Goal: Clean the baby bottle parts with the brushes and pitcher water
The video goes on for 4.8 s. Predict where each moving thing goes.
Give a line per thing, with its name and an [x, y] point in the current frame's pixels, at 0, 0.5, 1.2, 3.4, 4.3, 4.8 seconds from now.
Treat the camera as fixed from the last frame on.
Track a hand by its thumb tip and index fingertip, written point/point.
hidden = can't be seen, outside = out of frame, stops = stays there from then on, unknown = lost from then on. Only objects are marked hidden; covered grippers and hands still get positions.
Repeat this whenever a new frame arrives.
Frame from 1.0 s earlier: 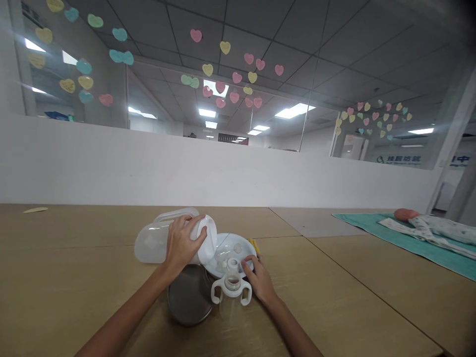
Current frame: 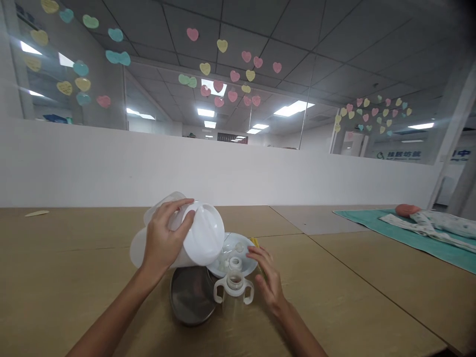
translucent pitcher with white lid: [178, 235] [187, 245] [193, 249] hidden [158, 239] [158, 240]
left hand: [193, 211]/[194, 202] [213, 228]/[215, 218] [219, 237]/[221, 225] unknown
right hand: [257, 273]/[248, 257] [233, 290]/[231, 271] [235, 284]/[230, 272] [235, 285]/[231, 270] [243, 285]/[238, 265] [238, 236]/[238, 230]

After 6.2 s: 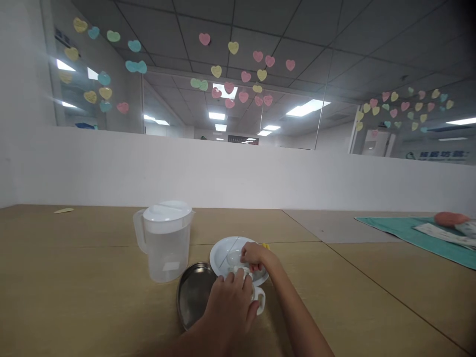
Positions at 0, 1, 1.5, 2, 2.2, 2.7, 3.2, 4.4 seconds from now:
yellow sponge brush with green handle: [267, 247] [267, 247] [278, 260] [280, 244] [280, 241] [276, 235] [274, 232] [245, 239]
clear nipple with weighted straw: [250, 260] [250, 260] [250, 260] [250, 260] [253, 257] [249, 247] [242, 231] [211, 208]
left hand: [254, 302]/[251, 287] [242, 260]/[238, 252] [243, 271]/[239, 264] unknown
right hand: [244, 263]/[244, 267] [278, 275]/[280, 272] [279, 269]/[280, 272] [281, 254]/[282, 256] [281, 248]/[281, 249] [279, 242]/[279, 240] [276, 239]/[277, 240] [252, 245]/[247, 251]

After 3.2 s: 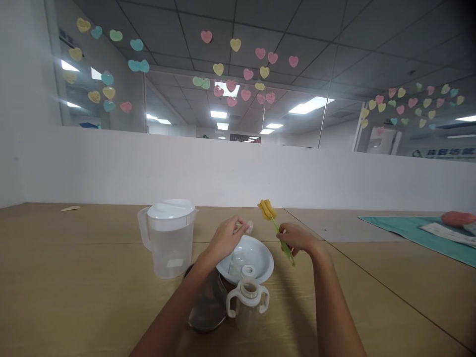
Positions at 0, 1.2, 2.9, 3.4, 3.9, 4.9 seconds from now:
yellow sponge brush with green handle: [277, 230] [248, 237] [278, 234] stops
clear nipple with weighted straw: [246, 228] [220, 205] hidden hidden [197, 280] [197, 280]
left hand: [248, 225]/[246, 227] [221, 202]/[223, 201] unknown
right hand: [279, 238]/[280, 238] [255, 243]/[250, 249] [284, 242]/[279, 242] stops

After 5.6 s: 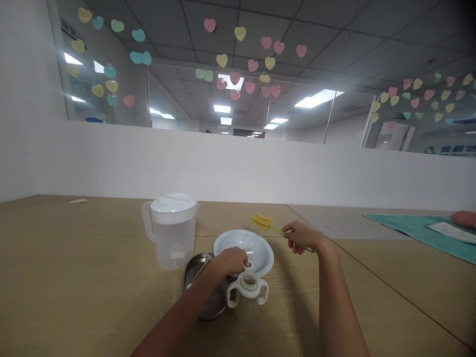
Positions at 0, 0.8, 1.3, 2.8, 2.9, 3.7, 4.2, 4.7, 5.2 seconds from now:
left hand: [242, 273]/[247, 269] [243, 275]/[246, 269] [239, 273]/[248, 265] [243, 265]/[241, 260] [245, 259]/[242, 254] [237, 241]/[240, 238] [237, 269]/[238, 266] [248, 260]/[245, 238] [248, 263]/[251, 251]

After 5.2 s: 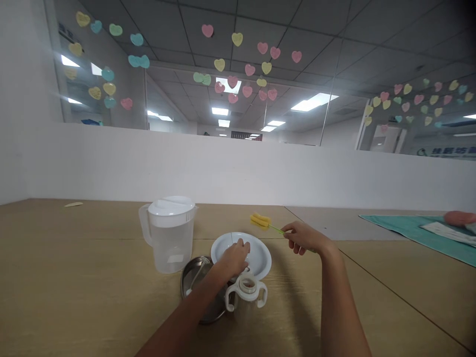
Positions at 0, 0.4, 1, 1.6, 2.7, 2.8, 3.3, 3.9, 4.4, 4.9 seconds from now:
yellow sponge brush with green handle: [277, 229] [276, 229] [276, 229] [259, 226] [263, 222] stops
clear plastic bottle cap: hidden [247, 260] [239, 240] [230, 217] [215, 228] [210, 242] [202, 268] hidden hidden hidden
left hand: [246, 265]/[249, 253] [248, 266]/[252, 260] [248, 265]/[251, 253] [234, 211]/[235, 214] [222, 230]/[219, 219] [217, 244]/[213, 232] [209, 270]/[209, 266] [196, 275]/[205, 265] [200, 282]/[205, 270] [203, 279]/[207, 267]
right hand: [285, 237]/[280, 236] [284, 236]/[279, 235] [283, 237]/[278, 235] [270, 231]/[262, 233] [272, 226]/[266, 226] stops

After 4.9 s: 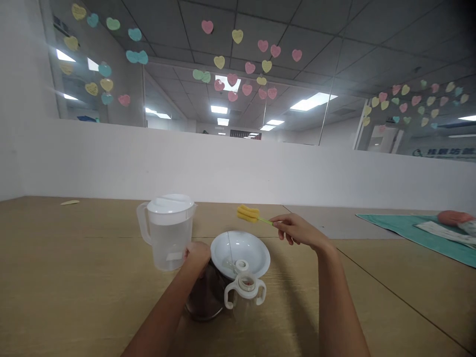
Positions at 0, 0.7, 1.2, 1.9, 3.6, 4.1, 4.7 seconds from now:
left hand: [201, 278]/[206, 265] [198, 275]/[203, 269] [211, 274]/[210, 266] [213, 276]/[213, 269] [209, 260]/[215, 247] [243, 268]/[244, 263] unknown

